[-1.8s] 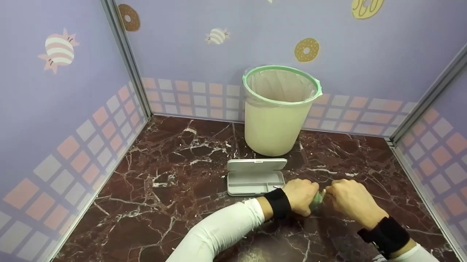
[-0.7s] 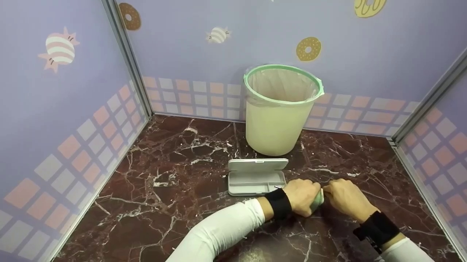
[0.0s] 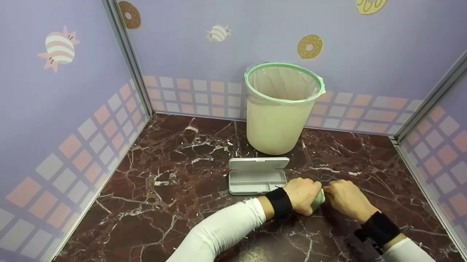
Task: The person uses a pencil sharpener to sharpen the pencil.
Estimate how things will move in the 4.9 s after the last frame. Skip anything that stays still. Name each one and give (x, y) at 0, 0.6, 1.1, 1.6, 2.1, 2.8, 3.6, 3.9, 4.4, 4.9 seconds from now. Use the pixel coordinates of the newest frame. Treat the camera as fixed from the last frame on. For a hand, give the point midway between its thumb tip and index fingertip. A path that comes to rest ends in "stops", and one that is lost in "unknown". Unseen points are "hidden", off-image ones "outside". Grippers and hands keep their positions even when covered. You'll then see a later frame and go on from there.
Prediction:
right hand: (324, 193) (326, 198) (324, 201) (321, 205) (320, 209) (323, 215) (323, 214) (326, 215) (325, 214) (327, 209)

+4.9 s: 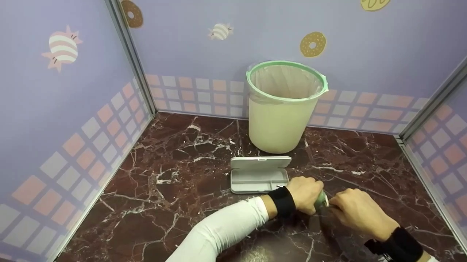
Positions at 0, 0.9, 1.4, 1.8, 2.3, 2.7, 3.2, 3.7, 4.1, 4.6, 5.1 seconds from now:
right hand: (329, 208) (331, 199) (332, 193) (336, 191) (328, 185) (328, 187) (329, 189) (327, 198) (327, 201) (326, 205) (329, 213)

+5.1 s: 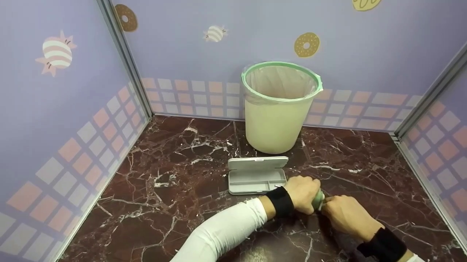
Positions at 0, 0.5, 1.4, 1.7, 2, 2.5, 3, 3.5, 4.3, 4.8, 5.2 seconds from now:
right hand: (326, 211) (323, 212) (332, 208) (333, 206) (332, 201) (332, 194) (335, 191) (330, 190) (328, 198) (322, 205) (322, 210)

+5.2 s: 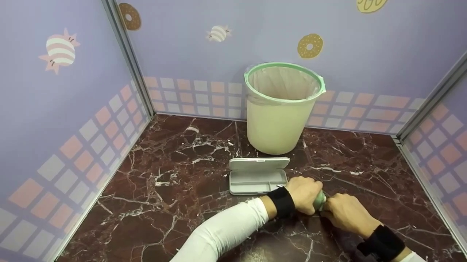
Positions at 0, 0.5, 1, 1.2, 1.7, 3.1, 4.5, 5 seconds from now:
right hand: (323, 212) (325, 214) (327, 213) (328, 214) (333, 211) (333, 199) (331, 197) (324, 207)

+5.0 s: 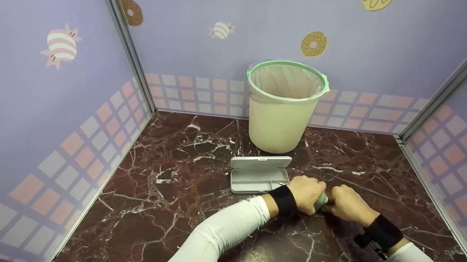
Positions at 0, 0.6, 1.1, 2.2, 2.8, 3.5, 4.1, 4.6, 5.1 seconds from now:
right hand: (325, 207) (327, 211) (326, 215) (332, 198) (331, 190) (330, 191) (331, 198) (327, 203) (327, 209)

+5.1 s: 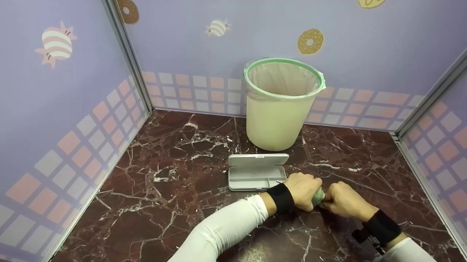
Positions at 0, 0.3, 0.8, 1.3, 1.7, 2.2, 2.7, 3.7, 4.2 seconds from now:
right hand: (324, 205) (325, 208) (324, 210) (324, 212) (332, 209) (335, 200) (332, 197) (330, 194) (325, 202)

